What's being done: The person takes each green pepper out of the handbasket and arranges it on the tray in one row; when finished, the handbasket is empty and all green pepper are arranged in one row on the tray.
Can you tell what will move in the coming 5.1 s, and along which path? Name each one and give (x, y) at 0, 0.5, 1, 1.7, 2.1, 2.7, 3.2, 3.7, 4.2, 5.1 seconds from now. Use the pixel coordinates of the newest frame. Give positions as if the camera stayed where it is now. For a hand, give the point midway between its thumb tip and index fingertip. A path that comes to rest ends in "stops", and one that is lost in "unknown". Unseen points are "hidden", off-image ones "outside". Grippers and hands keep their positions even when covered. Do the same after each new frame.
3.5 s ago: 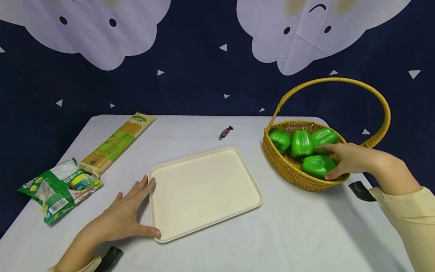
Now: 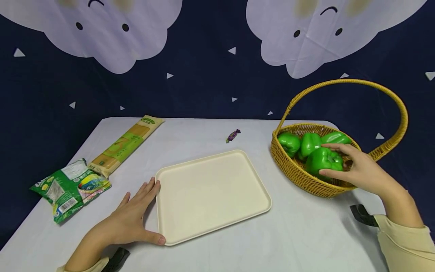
green bell pepper: (324, 162) (325, 162) (327, 160) (311, 152) (288, 149) (231, 157) (201, 160) (179, 168) (170, 174) (165, 177)
right hand: (323, 159) (323, 158) (324, 155) (311, 149) (286, 147) (228, 156) (197, 161) (175, 169) (164, 175) (159, 179)

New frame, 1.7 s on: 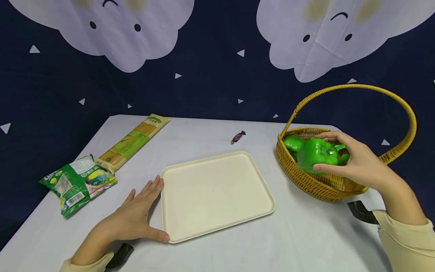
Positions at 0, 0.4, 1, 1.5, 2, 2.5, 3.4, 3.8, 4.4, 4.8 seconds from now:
green bell pepper: (317, 156) (294, 152) (237, 158) (206, 160) (184, 167) (175, 173) (170, 176) stops
right hand: (317, 153) (292, 150) (233, 157) (203, 160) (180, 168) (170, 174) (164, 177) (166, 177) stops

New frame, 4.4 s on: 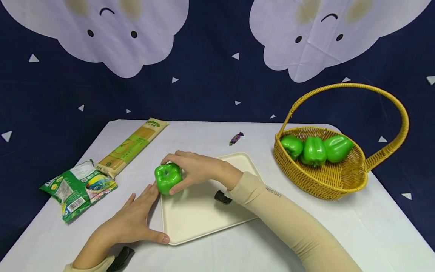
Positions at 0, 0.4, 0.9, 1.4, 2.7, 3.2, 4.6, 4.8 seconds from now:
right hand: (166, 180) (167, 179) (185, 168) (222, 158) (300, 148) (313, 152) (321, 156) (322, 156)

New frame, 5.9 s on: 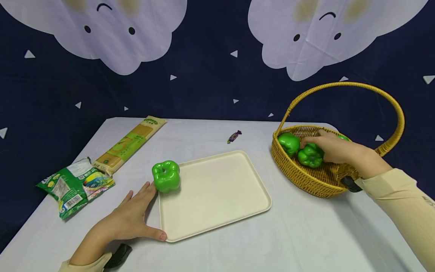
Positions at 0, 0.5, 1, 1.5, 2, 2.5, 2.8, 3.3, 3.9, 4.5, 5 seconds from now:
green bell pepper: (311, 156) (310, 156) (310, 153) (310, 153) (310, 153) (310, 154) (310, 155) (310, 154) (309, 149) (307, 145) (293, 142)
right hand: (317, 153) (317, 152) (315, 154) (314, 153) (314, 153) (314, 155) (314, 155) (315, 155) (315, 149) (313, 146) (300, 142)

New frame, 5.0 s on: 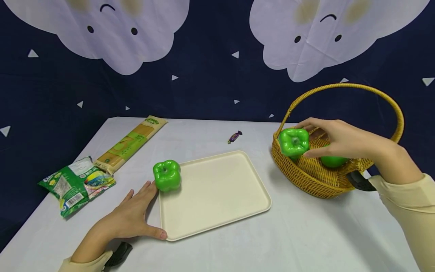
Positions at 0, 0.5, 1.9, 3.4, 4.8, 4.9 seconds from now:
green bell pepper: (294, 142) (275, 140) (216, 158) (196, 167) stops
right hand: (300, 142) (281, 141) (222, 159) (203, 165) (200, 168) (200, 168)

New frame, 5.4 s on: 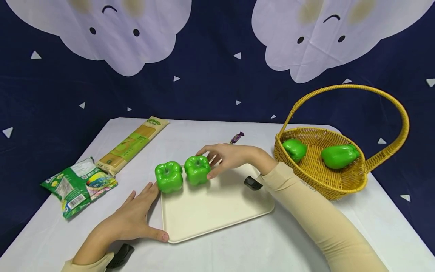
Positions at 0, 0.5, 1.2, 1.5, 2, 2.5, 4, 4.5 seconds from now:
right hand: (202, 167) (218, 162) (261, 148) (277, 144) (291, 142) (291, 149) (290, 153) (289, 153)

